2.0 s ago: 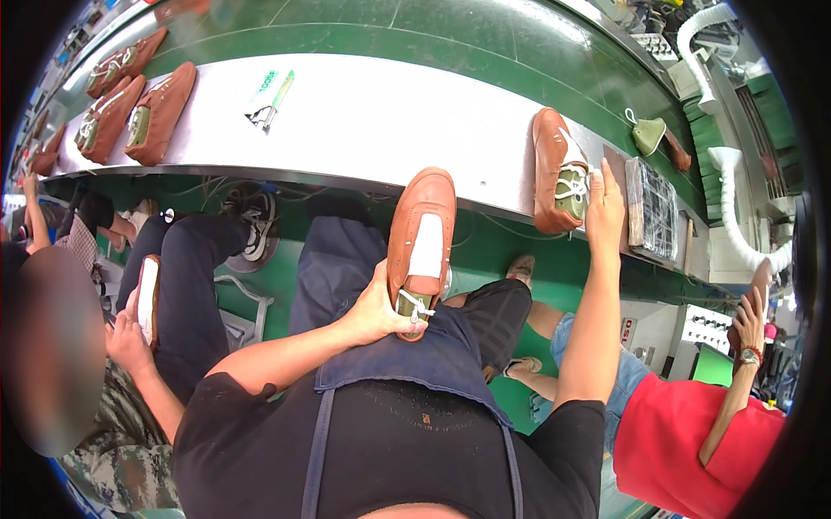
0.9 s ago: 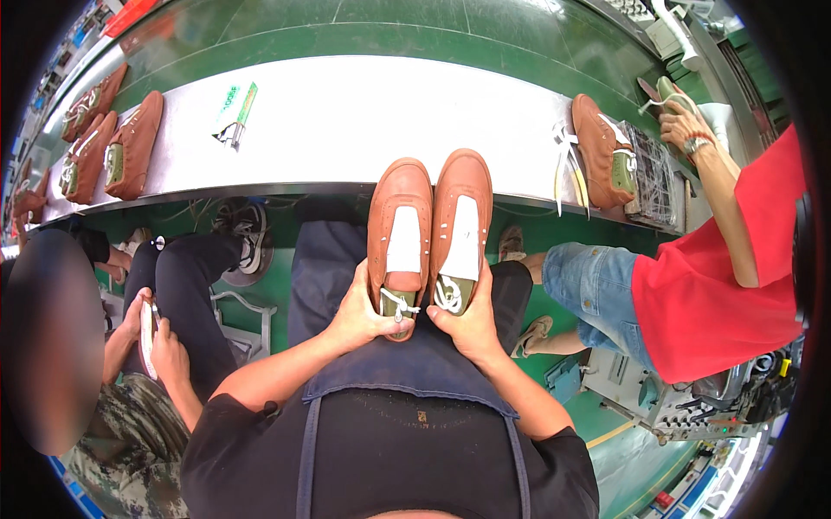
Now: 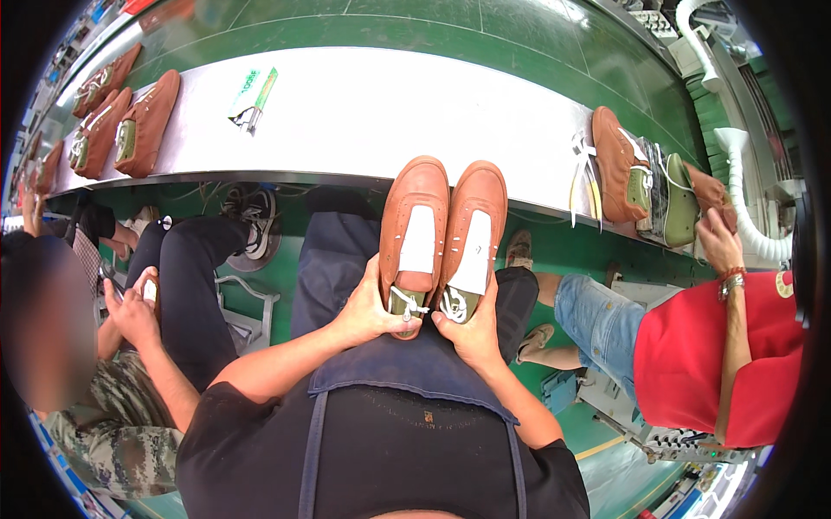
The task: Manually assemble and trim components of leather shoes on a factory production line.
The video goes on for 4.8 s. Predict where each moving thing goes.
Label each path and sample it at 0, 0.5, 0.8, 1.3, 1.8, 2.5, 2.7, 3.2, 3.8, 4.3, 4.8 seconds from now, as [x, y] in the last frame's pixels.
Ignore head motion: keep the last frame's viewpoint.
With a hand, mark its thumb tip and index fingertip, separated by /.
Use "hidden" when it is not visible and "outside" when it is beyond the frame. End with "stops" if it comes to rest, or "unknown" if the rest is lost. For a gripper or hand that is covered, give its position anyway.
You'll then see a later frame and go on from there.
brown leather shoe on green last: [414, 243] [402, 210] [348, 95] [322, 82] stops
brown leather shoe on green last: [473, 241] [473, 236] [501, 196] [478, 111] [465, 100] [486, 115] [490, 120] [488, 120] [479, 115] [473, 105] [476, 99]
yellow-handled lasting pliers: [584, 175] [584, 175] [584, 175] [584, 175] [581, 156] [688, 22] [574, 74] [609, 24] [557, 77] [563, 104] [544, 169]
left hand: [418, 322]/[394, 248] [393, 271]/[386, 217] [363, 138]/[337, 112] [506, 53]/[481, 20] [508, 75]/[501, 20] [531, 111]/[530, 70] [536, 119]/[534, 78] [531, 120]/[527, 79] [524, 116]/[519, 78] [509, 91]/[505, 58] [513, 58]/[504, 37]
right hand: [435, 313]/[485, 259] [446, 310]/[484, 256] [466, 282]/[519, 219] [446, 219]/[519, 139] [554, 180]/[589, 160] [665, 92]/outside [627, 129]/[573, 45] [652, 112]/[600, 9] [614, 140]/[567, 39] [569, 152]/[559, 87] [438, 209]/[507, 120]

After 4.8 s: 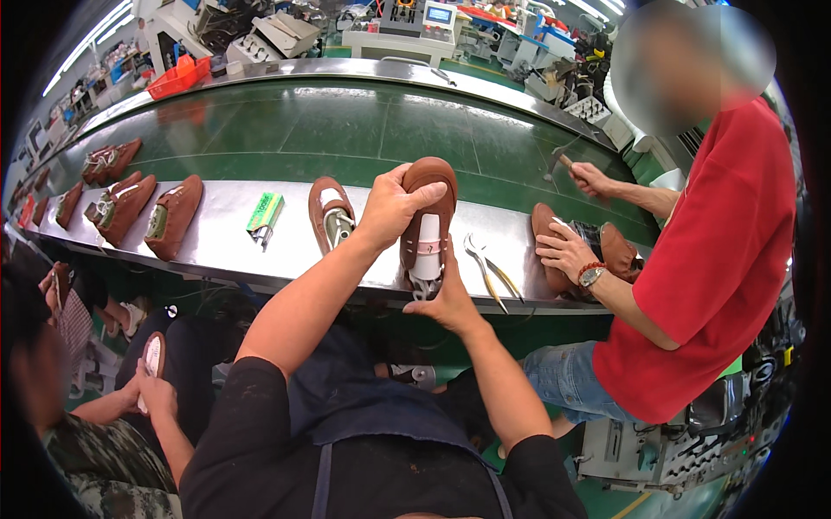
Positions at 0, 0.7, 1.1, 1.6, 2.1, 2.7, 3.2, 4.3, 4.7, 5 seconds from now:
brown leather shoe on green last: [332, 214] [339, 220] [362, 236] [389, 300] [387, 314] [386, 311] [372, 167] [346, 149] stops
brown leather shoe on green last: [427, 223] [429, 304] [430, 302] [434, 304] [434, 319] [433, 317] [421, 165] [398, 147] stops
brown leather shoe on green last: [553, 247] [553, 247] [553, 247] [553, 247] [553, 247] [553, 247] [553, 247] [539, 232] [531, 229] [435, 257]
left hand: [442, 190]/[439, 176] [355, 223]/[319, 191] [363, 258]/[339, 222] [400, 355]/[362, 300] [401, 370]/[359, 316] [401, 367]/[359, 313] [376, 170]/[346, 167] [367, 231]/[359, 205] [373, 230]/[363, 203] [411, 295]/[403, 271]
right hand: [406, 309]/[451, 235] [412, 346]/[440, 312] [412, 343]/[435, 310] [417, 345]/[438, 311] [420, 365]/[442, 326] [418, 364]/[439, 324] [453, 177]/[443, 191] [524, 264]/[559, 229] [529, 238]/[536, 223] [434, 314]/[462, 275]

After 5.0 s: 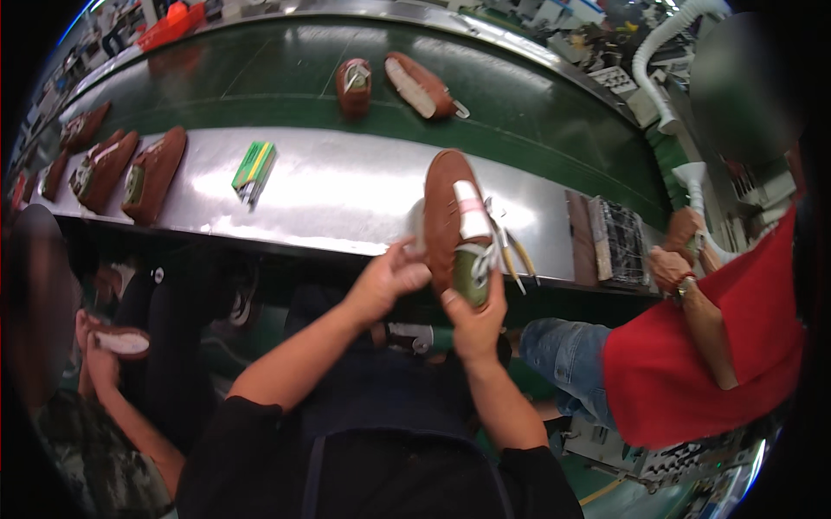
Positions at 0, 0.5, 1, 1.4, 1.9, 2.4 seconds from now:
brown leather shoe on green last: [457, 227] [411, 280] [408, 295] stops
left hand: [423, 268]/[414, 235] [430, 355]/[388, 286] [420, 369]/[386, 303] [420, 371]/[386, 303] [423, 370]/[387, 299] [425, 362]/[388, 294]
right hand: [448, 292]/[483, 248] [390, 365]/[435, 305] [520, 274]/[549, 246] [502, 271]/[525, 245] [512, 282]/[524, 250] [510, 280]/[523, 248]

